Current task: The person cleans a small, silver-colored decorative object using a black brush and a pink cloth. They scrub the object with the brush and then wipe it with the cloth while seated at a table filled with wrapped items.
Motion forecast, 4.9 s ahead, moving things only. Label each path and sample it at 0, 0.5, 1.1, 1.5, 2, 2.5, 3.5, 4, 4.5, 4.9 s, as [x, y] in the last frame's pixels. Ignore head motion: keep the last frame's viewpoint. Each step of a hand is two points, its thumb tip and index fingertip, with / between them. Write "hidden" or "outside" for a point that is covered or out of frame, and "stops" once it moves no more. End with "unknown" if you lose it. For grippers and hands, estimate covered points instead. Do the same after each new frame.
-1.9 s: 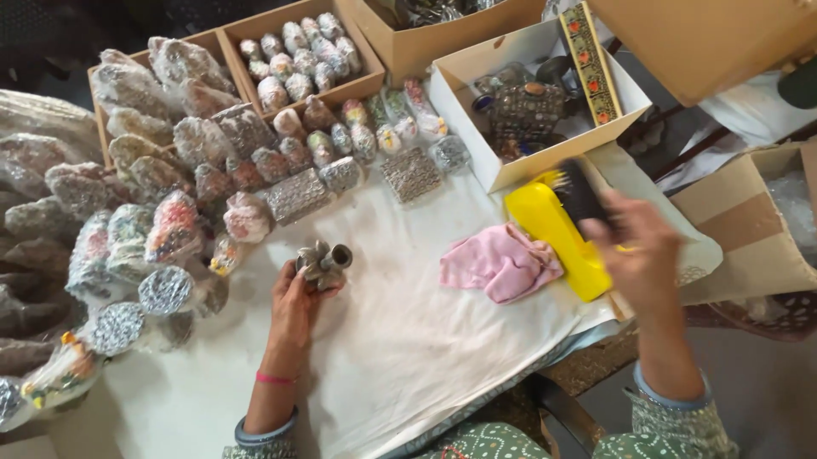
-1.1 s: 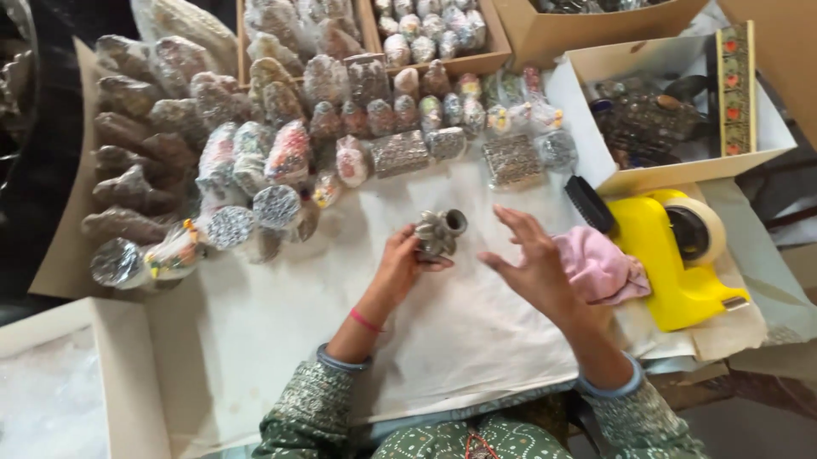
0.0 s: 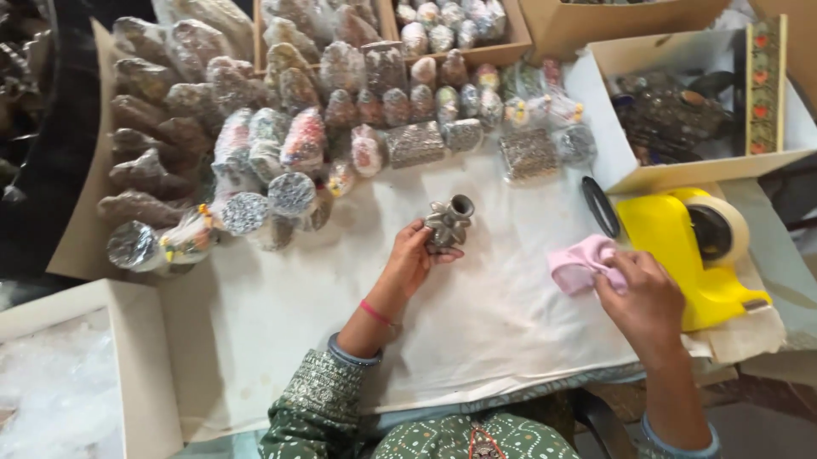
pink cloth: [587, 264] [452, 223] [468, 233] [470, 225] [476, 228] [447, 254] [463, 227] [471, 228] [479, 233] [490, 215]
small silver lotus-shaped ornament: [448, 223] [442, 229] [447, 228] [449, 216] [454, 220] [438, 216] [438, 220] [450, 218] [456, 223] [446, 242]
left hand: [428, 225]/[444, 218] [438, 229]/[446, 220] [433, 226]/[447, 228] [432, 226]/[444, 222] [441, 234]/[446, 227] [426, 224]/[427, 219] [422, 222]/[431, 228] [427, 222]/[438, 222] [437, 230]/[447, 224] [428, 227]/[444, 228]
right hand: [598, 278]/[606, 260] [455, 233]/[459, 196] [479, 233]/[485, 216] [482, 235]/[477, 204] [472, 238]/[475, 206] [461, 268]/[453, 240] [462, 239]/[458, 216] [481, 239]/[472, 203] [473, 230]/[471, 212] [491, 222]/[488, 192]

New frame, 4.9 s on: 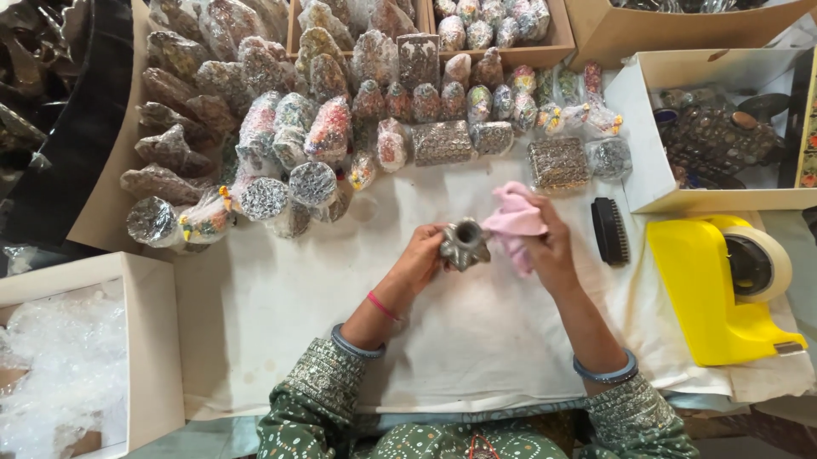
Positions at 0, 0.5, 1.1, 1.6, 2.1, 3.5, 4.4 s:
pink cloth: [516, 223] [515, 237] [508, 238] [515, 232] [500, 230] [511, 236] [501, 224]
small silver lotus-shaped ornament: [465, 244] [487, 230] [478, 239] [482, 231] [476, 235] [487, 238] [476, 235]
left hand: [448, 227]/[464, 230] [461, 226]/[465, 210] [464, 234]/[468, 214] [462, 236]/[468, 208] [457, 231]/[464, 210] [471, 248]/[470, 212] [461, 239]/[450, 200]
right hand: [514, 228]/[514, 196] [508, 234]/[500, 218] [498, 240]/[492, 219] [511, 229]/[507, 214] [496, 240]/[484, 207] [504, 238]/[499, 218] [501, 243]/[488, 220]

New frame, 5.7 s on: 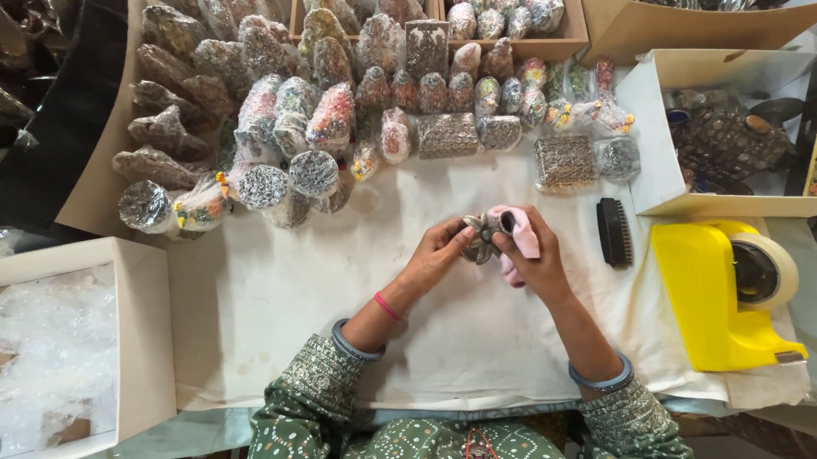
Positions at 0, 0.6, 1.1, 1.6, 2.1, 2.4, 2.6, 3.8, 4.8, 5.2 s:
left hand: [471, 232]/[483, 224] [462, 222]/[486, 238] [450, 213]/[472, 217] [474, 233]/[476, 237] [464, 227]/[476, 236] [460, 224]/[475, 234] [482, 245]/[470, 206] [451, 214]/[469, 222] [478, 244]/[471, 210] [470, 233]/[467, 217]
right hand: [496, 236]/[501, 218] [490, 244]/[499, 219] [536, 220]/[529, 215] [502, 232]/[510, 219] [495, 244]/[499, 217] [494, 244]/[498, 214] [505, 229]/[511, 208] [500, 246]/[507, 212] [511, 240]/[505, 237] [499, 250]/[501, 229]

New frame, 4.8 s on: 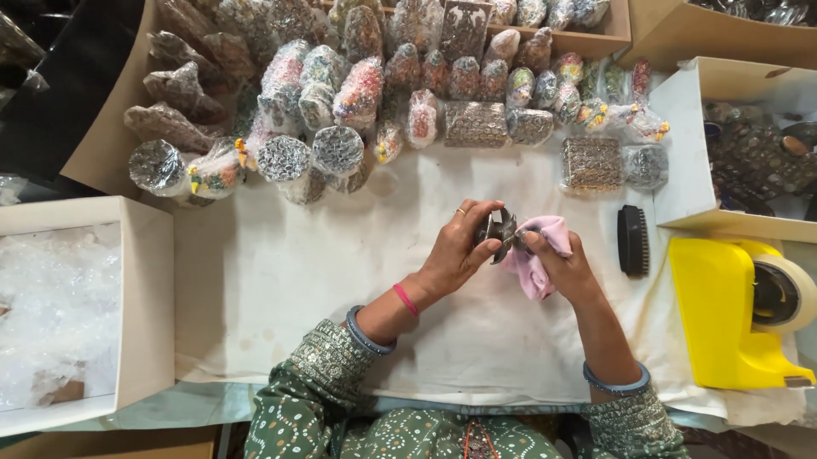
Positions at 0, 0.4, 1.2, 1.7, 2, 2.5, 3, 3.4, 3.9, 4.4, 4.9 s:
small silver lotus-shaped ornament: [503, 235] [502, 236] [511, 226] [514, 228] [514, 231] [512, 228] [504, 226] [514, 227] [516, 226] [521, 229] [525, 227]
left hand: [501, 239]/[497, 203] [493, 226]/[489, 210] [512, 255]/[498, 184] [510, 254]/[504, 195] [507, 258]/[504, 197] [505, 255]/[505, 200] [480, 217]/[496, 207] [491, 226]/[502, 199] [502, 238]/[507, 195] [489, 226]/[505, 206] [508, 254]/[514, 202]
right hand: [529, 237]/[523, 233] [519, 247]/[522, 226] [543, 228]/[537, 226] [549, 227]/[550, 219] [548, 226]/[543, 219] [542, 226]/[537, 226] [530, 240]/[536, 217] [541, 237]/[549, 210] [549, 225]/[544, 222] [552, 231]/[553, 220] [562, 217]/[552, 218]

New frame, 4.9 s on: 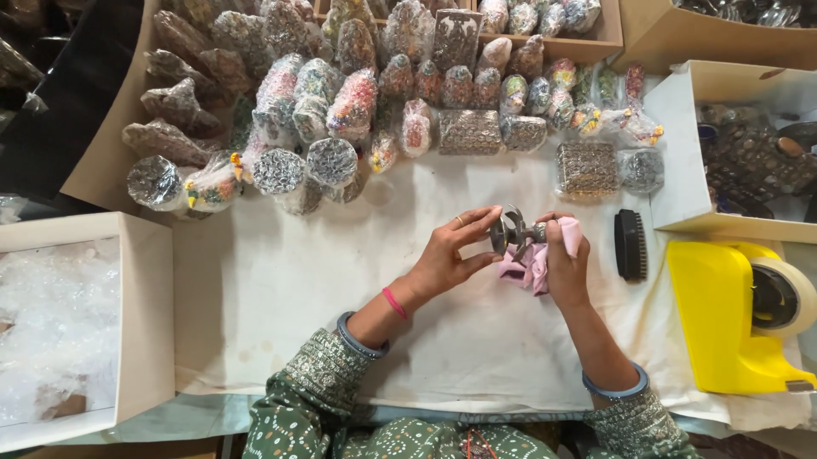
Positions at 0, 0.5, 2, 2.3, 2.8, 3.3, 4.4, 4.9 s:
pink cloth: [537, 259] [541, 260] [539, 231] [509, 240] [560, 233] [522, 243] [529, 264] [529, 264]
small silver lotus-shaped ornament: [514, 233] [520, 236] [491, 217] [472, 201] [482, 205] [477, 201] [507, 235] [504, 237]
left hand: [499, 260]/[502, 209] [501, 252]/[493, 234] [475, 242]/[477, 211] [477, 233]/[480, 208] [474, 230]/[481, 200] [471, 226]/[473, 201] [482, 237]/[489, 231] [484, 245]/[487, 233]
right hand: [552, 223]/[542, 223] [560, 219]/[550, 215] [564, 205]/[547, 186] [502, 223]/[510, 197] [548, 235]/[562, 187] [521, 236]/[528, 209] [530, 239]/[535, 211] [530, 247]/[535, 212]

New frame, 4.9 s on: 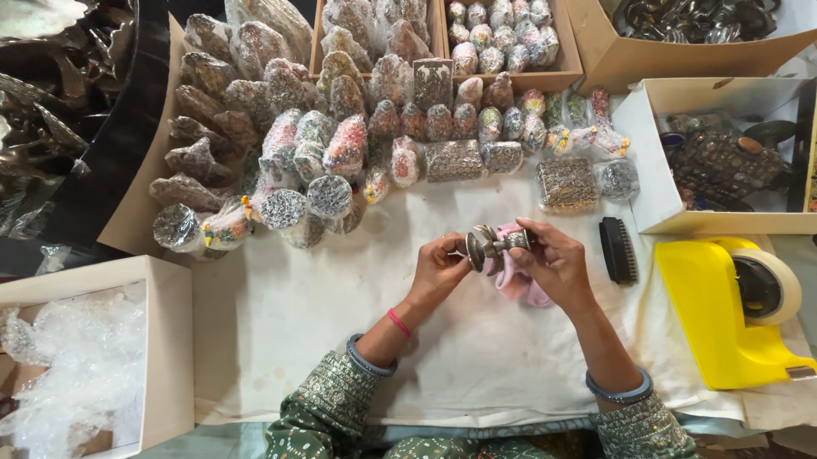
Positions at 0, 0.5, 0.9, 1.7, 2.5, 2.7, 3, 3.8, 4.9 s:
pink cloth: [518, 269] [518, 269] [518, 269] [518, 269] [515, 240] [498, 257] [504, 257] [500, 253] [523, 238]
small silver lotus-shaped ornament: [493, 247] [494, 251] [491, 249] [489, 247] [465, 223] [474, 232] [478, 239] [471, 247] [468, 243]
left hand: [477, 256]/[478, 246] [470, 262]/[474, 251] [473, 251]/[478, 249] [474, 257]/[473, 250] [455, 231]/[462, 222] [463, 240]/[474, 231] [463, 236]/[476, 231] [443, 224]/[471, 242] [449, 229]/[471, 231]
right hand: [515, 253]/[518, 222] [516, 250]/[516, 233] [511, 252]/[516, 225] [509, 252]/[513, 224] [510, 236]/[516, 211] [491, 242]/[487, 218] [499, 240]/[495, 224] [493, 242]/[483, 229] [521, 223]/[521, 217]

